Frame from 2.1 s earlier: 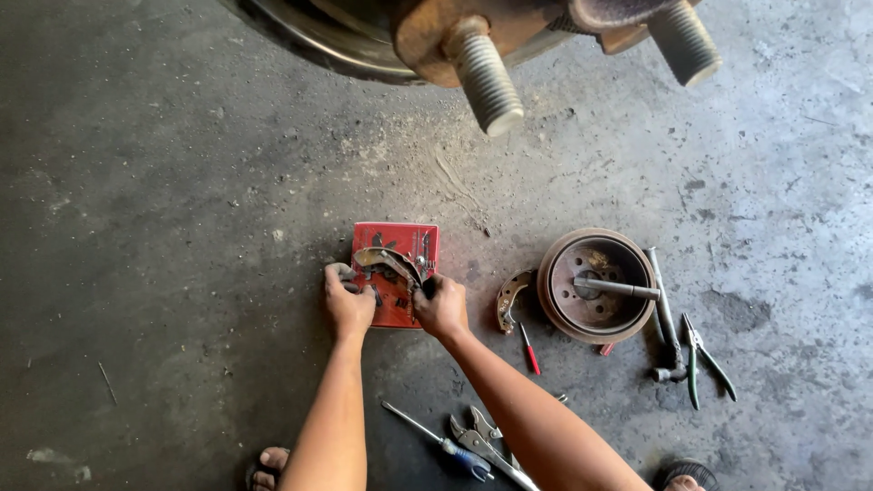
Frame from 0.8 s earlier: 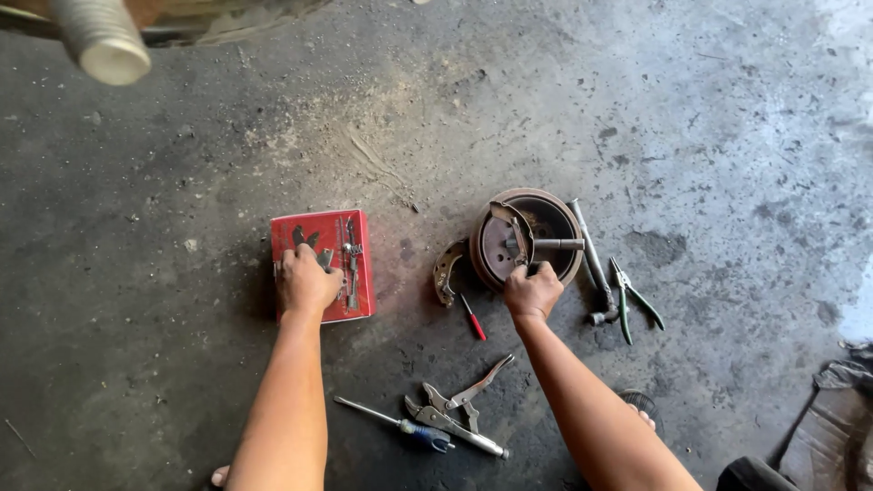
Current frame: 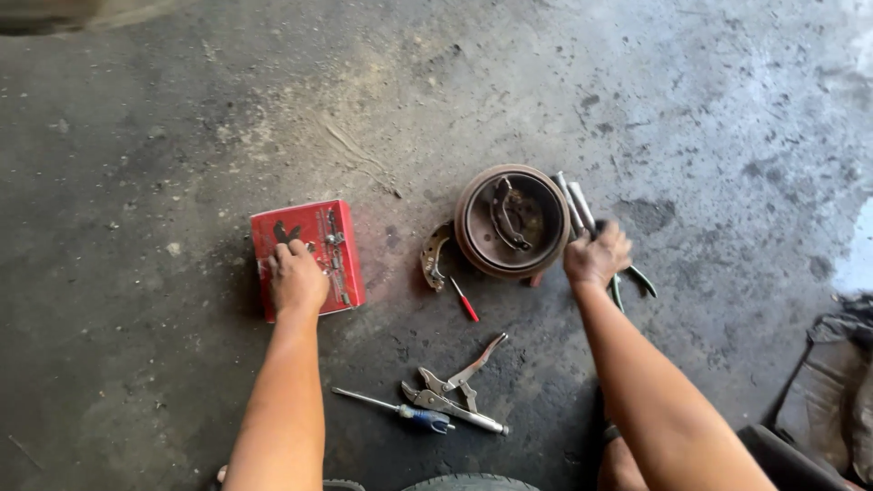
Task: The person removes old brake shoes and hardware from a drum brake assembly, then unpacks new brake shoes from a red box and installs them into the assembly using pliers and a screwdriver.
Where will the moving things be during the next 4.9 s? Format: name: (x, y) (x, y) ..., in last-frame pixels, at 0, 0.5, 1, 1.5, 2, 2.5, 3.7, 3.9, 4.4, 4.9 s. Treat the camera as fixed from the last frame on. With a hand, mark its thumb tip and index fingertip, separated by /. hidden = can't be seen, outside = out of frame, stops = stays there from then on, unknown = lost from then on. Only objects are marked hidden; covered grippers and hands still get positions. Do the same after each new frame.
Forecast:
metal socket tube: (582, 211) (574, 228) (565, 251) stops
left hand: (308, 262)/(296, 253) (296, 230)/(283, 224) (488, 222)/(488, 218) (471, 218)/(468, 213) (404, 211)/(410, 205) (320, 271)/(336, 251) (308, 258)/(311, 247) (311, 257)/(310, 244) (311, 260)/(319, 243) (438, 236)/(449, 223)
right hand: (586, 232)/(601, 232) (561, 228)/(569, 208) (503, 220)/(499, 209) (493, 221)/(492, 215) (484, 220)/(484, 212) (362, 280)/(359, 267) (437, 248)/(441, 241) (485, 243)/(492, 239) (469, 238)/(471, 220) (471, 217)/(459, 218)

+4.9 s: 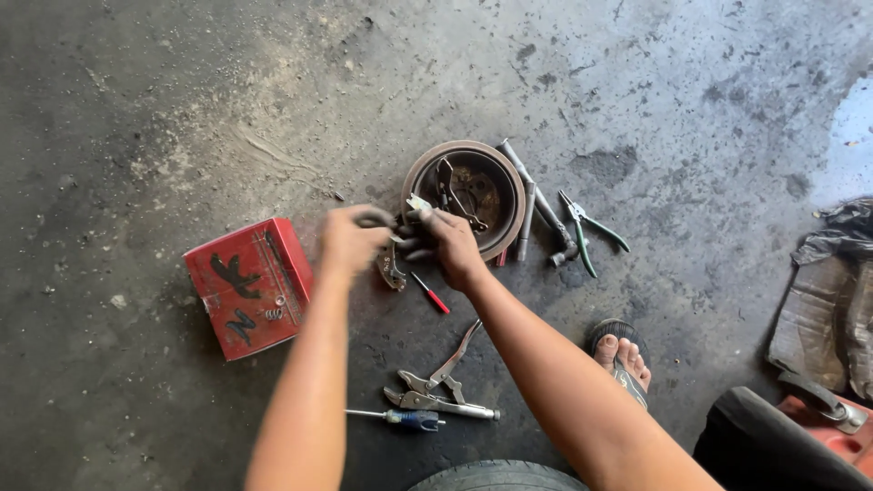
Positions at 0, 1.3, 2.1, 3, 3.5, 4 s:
rusty curved brake shoe: (389, 267) (389, 267) (389, 267) (389, 267) (389, 244) (362, 248)
left hand: (386, 239)/(395, 222) (293, 301)/(286, 294) (346, 250)/(345, 235) (403, 253)/(393, 228) (409, 268)/(380, 251) (383, 265)/(354, 254)
right hand: (416, 212)/(405, 214) (403, 242)/(395, 236) (420, 213)/(422, 218) (415, 223)/(410, 220) (436, 212)/(433, 207) (410, 236)/(406, 228)

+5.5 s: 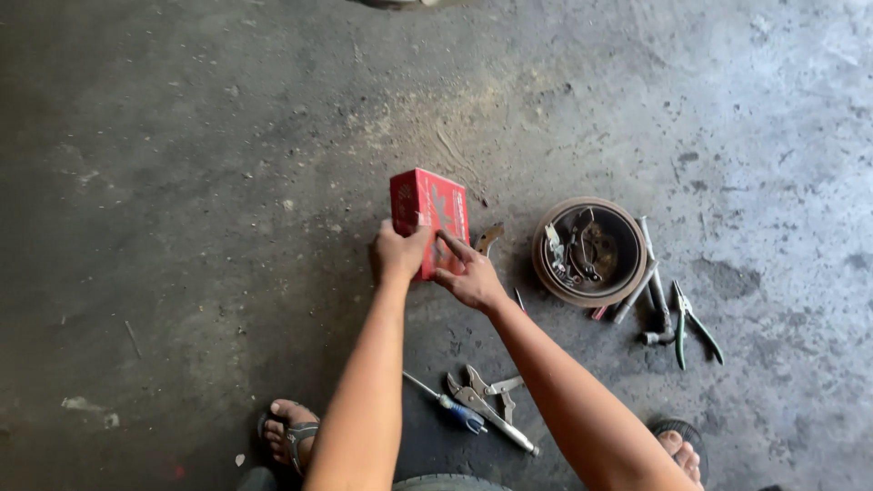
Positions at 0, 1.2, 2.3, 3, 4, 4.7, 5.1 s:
red cardboard box: (430, 222) (426, 253) (439, 247) (439, 247) (442, 247) (451, 249) (450, 250)
left hand: (426, 228)/(406, 226) (431, 255)/(418, 261) (446, 270)/(422, 259) (443, 274)/(414, 240) (457, 273)/(410, 238) (471, 270)/(447, 260) (471, 272)/(449, 259)
right hand: (433, 272)/(437, 230) (428, 280)/(427, 268) (457, 278)/(455, 239) (452, 269)/(444, 233) (450, 273)/(450, 240) (467, 263)/(464, 253) (505, 253)/(501, 235)

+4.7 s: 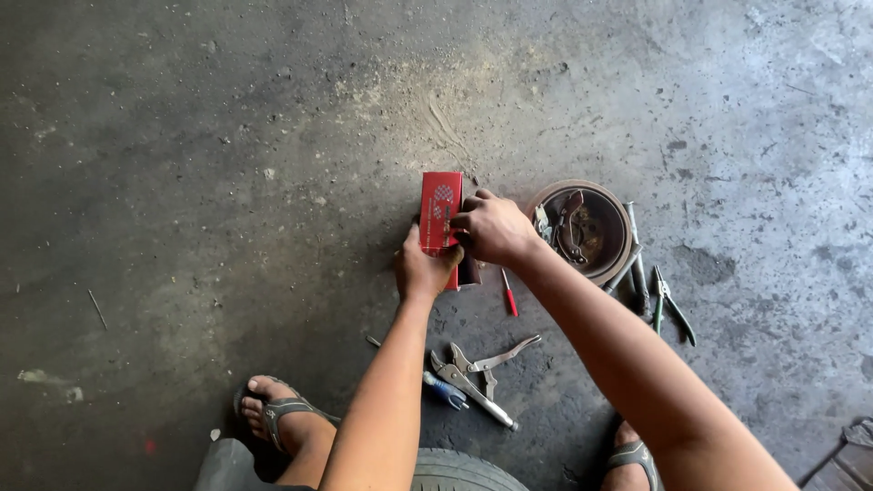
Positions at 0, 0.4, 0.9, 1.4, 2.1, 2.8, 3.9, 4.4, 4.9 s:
red cardboard box: (441, 225) (440, 226) (443, 226) (446, 220) (447, 221) (447, 219) (459, 220) stops
small red screwdriver: (509, 295) (509, 295) (496, 241) (471, 247) (467, 239) (472, 235) hidden (463, 228) (501, 206)
right hand: (457, 240)/(454, 230) (495, 231)/(493, 213) (506, 259)/(503, 252) (480, 257)/(480, 250) (477, 255)/(483, 250) (469, 245)/(484, 243) (512, 222)/(505, 224) (478, 236)/(480, 232) (493, 222)/(496, 225)

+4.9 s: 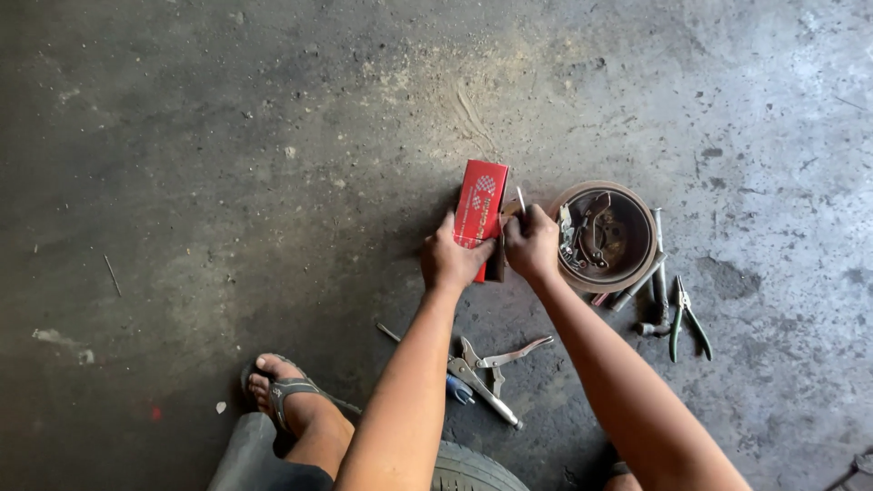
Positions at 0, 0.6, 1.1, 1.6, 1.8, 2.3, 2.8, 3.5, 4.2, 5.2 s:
red cardboard box: (480, 214) (478, 213) (468, 215) (454, 234) (445, 251) (427, 266) (387, 266) (387, 263) (387, 263) (354, 269)
rusty curved brake shoe: (506, 218) (506, 218) (506, 218) (506, 218) (506, 218) (506, 218) (506, 218) (532, 229) (509, 267) (505, 271)
small red screwdriver: (522, 203) (500, 209) (487, 215) (557, 210) (547, 252) (526, 307) (454, 265) (489, 329) stops
bunch of new dark brake shoes: hidden hidden hidden (436, 235) (436, 235) (417, 243) (389, 251) (387, 249) (391, 251) (356, 262)
left hand: (489, 243)/(466, 224) (486, 248)/(442, 196) (463, 243)/(445, 213) (396, 245)/(380, 230) (374, 250)/(374, 247) (416, 266)/(413, 255) (395, 281)/(392, 270) (393, 283)/(390, 271) (384, 244)/(377, 239) (395, 273)/(405, 250)
right hand: (513, 219)/(516, 222) (481, 228)/(488, 210) (482, 231)/(478, 217) (552, 228)/(550, 230) (540, 273)/(552, 272) (507, 317)/(525, 315) (449, 270)/(446, 261) (519, 271)/(535, 240) (496, 296)/(502, 266) (505, 289)/(501, 277)

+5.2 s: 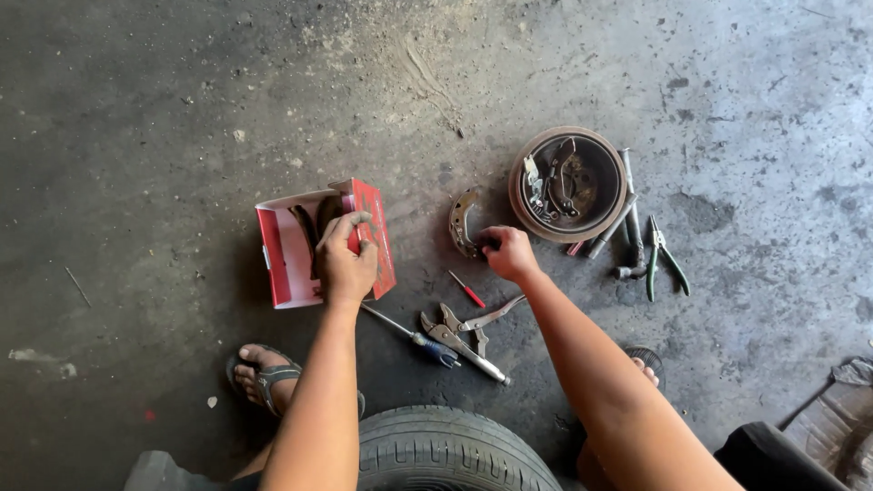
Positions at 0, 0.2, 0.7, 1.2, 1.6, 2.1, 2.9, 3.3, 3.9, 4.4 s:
rusty curved brake shoe: (460, 224) (460, 225) (462, 212) (458, 210) (450, 212) (447, 208) (459, 189) (457, 205) stops
left hand: (361, 243)/(367, 218) (395, 226)/(402, 207) (473, 233)/(445, 217) (462, 230)/(445, 217) (455, 228)/(438, 214) (457, 216)/(444, 197) (460, 207)/(443, 189) (459, 224)/(443, 204) (460, 227)/(447, 208) (464, 229)/(451, 210)
right hand: (481, 248)/(476, 236) (480, 262)/(476, 240) (489, 262)/(483, 247) (485, 261)/(477, 251) (469, 253)/(465, 244) (465, 247)/(467, 236) (472, 226)/(471, 228) (464, 238)/(461, 242) stops

